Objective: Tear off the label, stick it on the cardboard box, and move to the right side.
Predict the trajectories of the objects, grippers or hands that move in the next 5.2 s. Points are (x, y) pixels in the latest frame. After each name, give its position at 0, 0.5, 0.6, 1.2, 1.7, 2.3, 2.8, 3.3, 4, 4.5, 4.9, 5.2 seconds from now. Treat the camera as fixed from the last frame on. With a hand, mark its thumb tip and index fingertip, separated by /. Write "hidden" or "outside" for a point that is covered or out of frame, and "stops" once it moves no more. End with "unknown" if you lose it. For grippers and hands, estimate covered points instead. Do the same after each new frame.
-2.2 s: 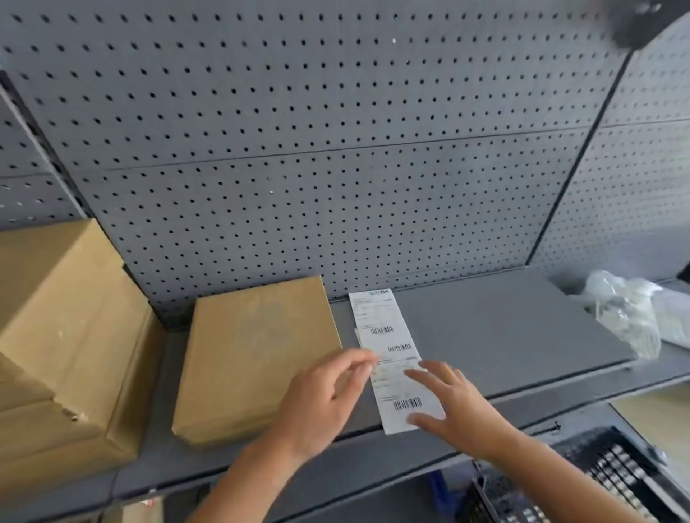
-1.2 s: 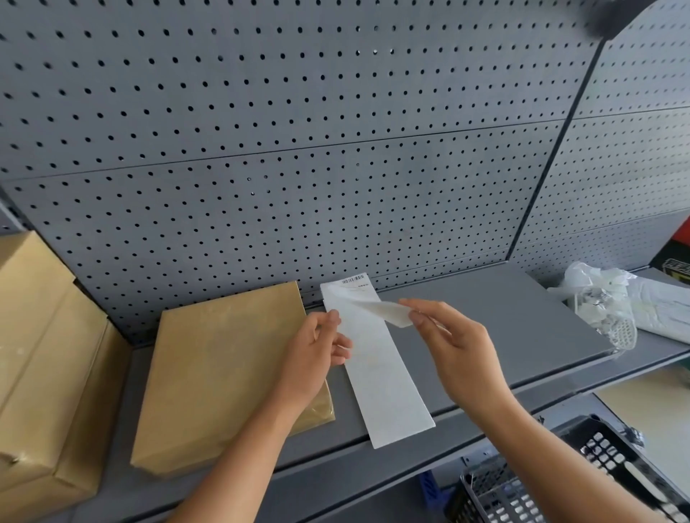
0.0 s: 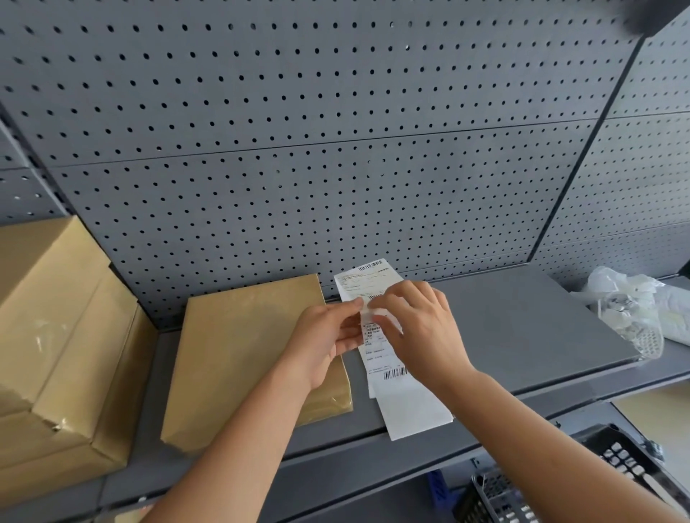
white barcode shipping label: (383, 350) (386, 344) (385, 346) (380, 333) (380, 339) (382, 347) (398, 354) (395, 303) (405, 295) (296, 324) (255, 325) (259, 332)
strip of labels on white backing paper: (394, 372) (395, 377) (394, 377) (394, 368) (394, 371) (396, 373) (400, 373) (393, 363) (403, 381) (391, 347) stops
left hand: (363, 303)/(372, 306) (364, 298)/(373, 304) (364, 298)/(373, 303) (369, 294)/(371, 304) (371, 292)/(373, 304) (369, 298)/(370, 307) (385, 298)/(393, 305) (363, 321)/(377, 326) (360, 299)/(361, 311) (273, 299)/(283, 299) (224, 306)/(235, 309) (228, 317)/(238, 328)
right hand: (381, 315)/(376, 306) (385, 303)/(380, 305) (386, 301)/(381, 304) (386, 305)/(381, 302) (387, 306)/(380, 302) (383, 309)/(378, 306) (403, 303)/(395, 301) (439, 266)/(426, 264) (440, 212)/(425, 207) (291, 259)/(271, 239) (278, 292)/(269, 296) (280, 306)/(275, 305)

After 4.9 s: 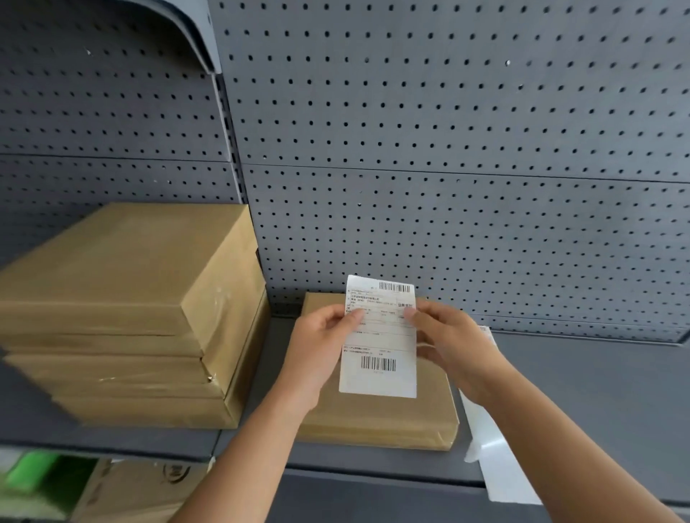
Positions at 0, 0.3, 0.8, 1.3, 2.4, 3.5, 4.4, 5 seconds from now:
flat brown cardboard box: (375, 372) (375, 372) (375, 372) (375, 372) (375, 372) (375, 372) (460, 354) outside
white barcode shipping label: (379, 336) (374, 344) (369, 351) (370, 356) (668, 368) stops
left hand: (358, 311)/(365, 317) (349, 321)/(354, 334) (347, 329)/(340, 322) (354, 326)/(352, 298) (358, 358)/(358, 325) (328, 393)/(314, 349) (413, 365)/(410, 351) (651, 386)/(618, 377)
right hand: (408, 311)/(396, 312) (398, 323)/(393, 321) (390, 326)/(396, 315) (388, 332)/(391, 317) (368, 361)/(368, 331) (431, 413)/(429, 368) (555, 371)/(549, 361) outside

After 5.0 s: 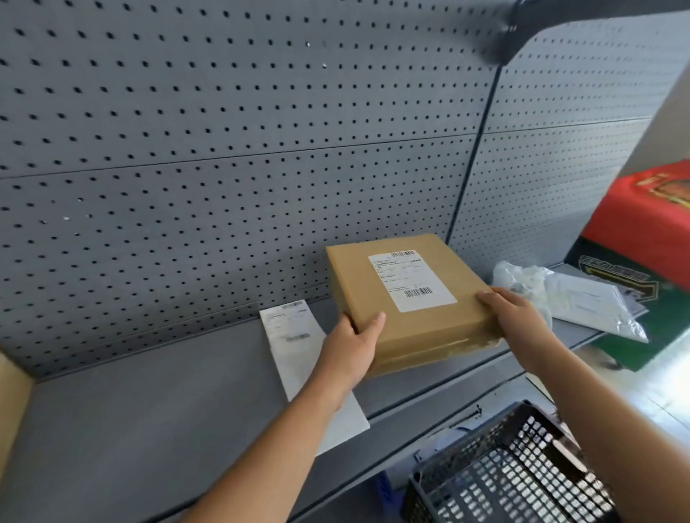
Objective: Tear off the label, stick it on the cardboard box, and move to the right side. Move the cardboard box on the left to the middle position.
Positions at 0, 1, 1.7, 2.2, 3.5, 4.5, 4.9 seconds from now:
flat brown cardboard box: (412, 299) (431, 304) (421, 308) stops
flat brown cardboard box: outside outside outside outside (49, 346) (119, 410) (119, 410)
left hand: (383, 309)/(374, 309) (398, 307)/(368, 298) (9, 284)/outside outside outside (46, 451)/(39, 437) (91, 417)/(70, 379)
right hand: (481, 290)/(476, 294) (489, 291)/(487, 282) (212, 265)/(211, 247) outside (163, 301)/(149, 281) (223, 382)/(209, 358) (270, 360)/(263, 343)

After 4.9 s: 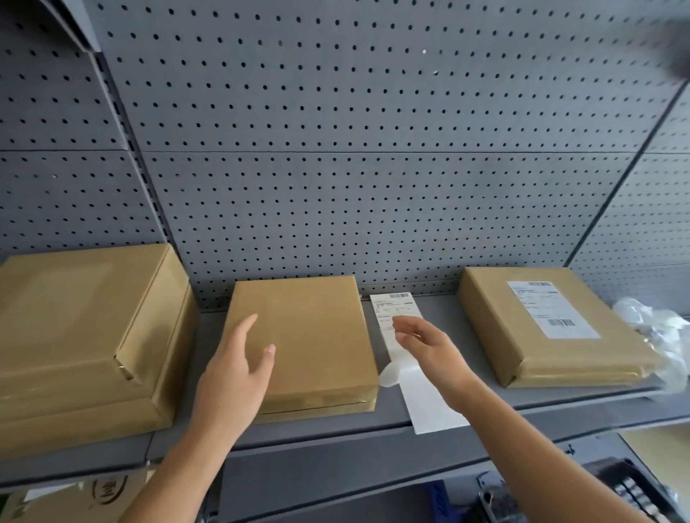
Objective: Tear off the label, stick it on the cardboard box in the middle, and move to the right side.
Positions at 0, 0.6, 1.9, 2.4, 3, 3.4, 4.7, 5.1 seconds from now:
white barcode shipping label: (395, 313) (395, 313) (409, 300) (407, 316) (430, 334) (420, 340) (421, 343) (423, 349)
strip of labels on white backing paper: (410, 369) (417, 366) (418, 358) (415, 366) (441, 388) (418, 392) (431, 393) (422, 399)
left hand: (272, 343)/(256, 310) (424, 335)/(431, 330) (414, 312)/(416, 291) (405, 331)/(418, 310) (415, 299)/(429, 302) (404, 286)/(416, 300) (407, 304)/(411, 311) (405, 296)/(414, 315)
right hand: (398, 335)/(391, 320) (436, 362)/(423, 348) (466, 342)/(439, 330) (422, 297)/(414, 275) (434, 298)/(420, 277) (421, 299)/(416, 287) (424, 308)/(421, 305) (442, 302)/(436, 302)

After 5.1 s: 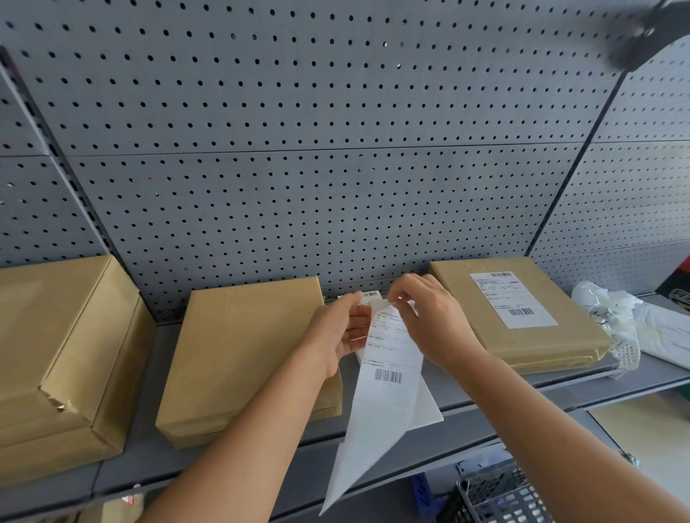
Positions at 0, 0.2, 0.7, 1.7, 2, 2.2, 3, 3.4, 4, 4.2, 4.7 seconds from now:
white barcode shipping label: (391, 347) (397, 346) (385, 322) (385, 271) (340, 284) (304, 294) (220, 314) (230, 328) (244, 334) stops
strip of labels on white backing paper: (385, 401) (399, 394) (381, 387) (427, 369) (375, 360) stops
left hand: (366, 297)/(377, 315) (383, 302)/(388, 314) (373, 314)/(379, 322) (399, 335)/(380, 335) (322, 266)/(332, 299) (280, 253)/(314, 277) (210, 304)/(219, 303) (216, 319)/(218, 313) (235, 328)/(223, 317) (235, 329)/(221, 318) (242, 315)/(239, 289)
right hand: (401, 301)/(395, 301) (399, 300)/(393, 301) (423, 279)/(412, 279) (426, 211)/(413, 210) (380, 224)/(371, 223) (340, 234)/(330, 231) (266, 298)/(253, 306) (272, 308)/(270, 299) (283, 315)/(282, 303) (284, 317)/(281, 305) (268, 316)/(266, 301)

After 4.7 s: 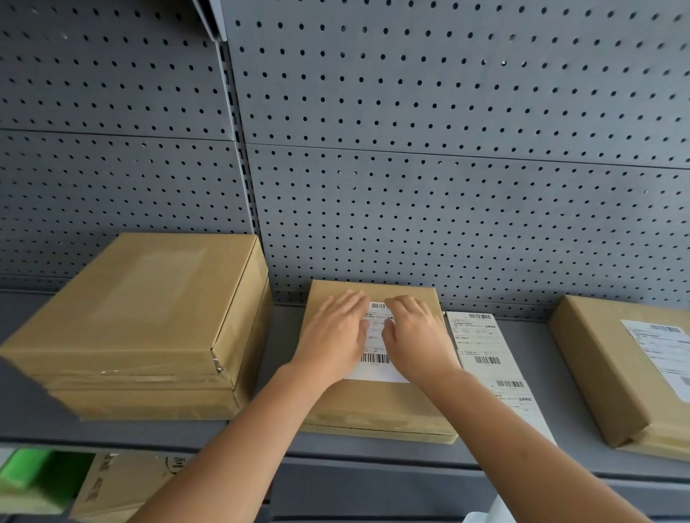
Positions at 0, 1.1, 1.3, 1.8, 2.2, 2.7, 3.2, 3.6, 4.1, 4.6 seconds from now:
flat brown cardboard box: (375, 358) (375, 358) (375, 358) (375, 358) (375, 358) (375, 358) (406, 359) (573, 325) outside outside
left hand: (368, 316)/(365, 289) (365, 340)/(363, 309) (370, 356)/(371, 322) (357, 362)/(352, 327) (353, 397)/(350, 349) (309, 361)/(286, 351) (342, 365)/(340, 355) (499, 335)/(495, 317) outside/(667, 337) outside/(663, 355)
right hand: (391, 322)/(388, 305) (381, 342)/(380, 315) (376, 358)/(375, 325) (403, 372)/(404, 333) (392, 407)/(390, 360) (451, 386)/(466, 360) (469, 370)/(464, 353) (681, 352)/(665, 331) outside outside

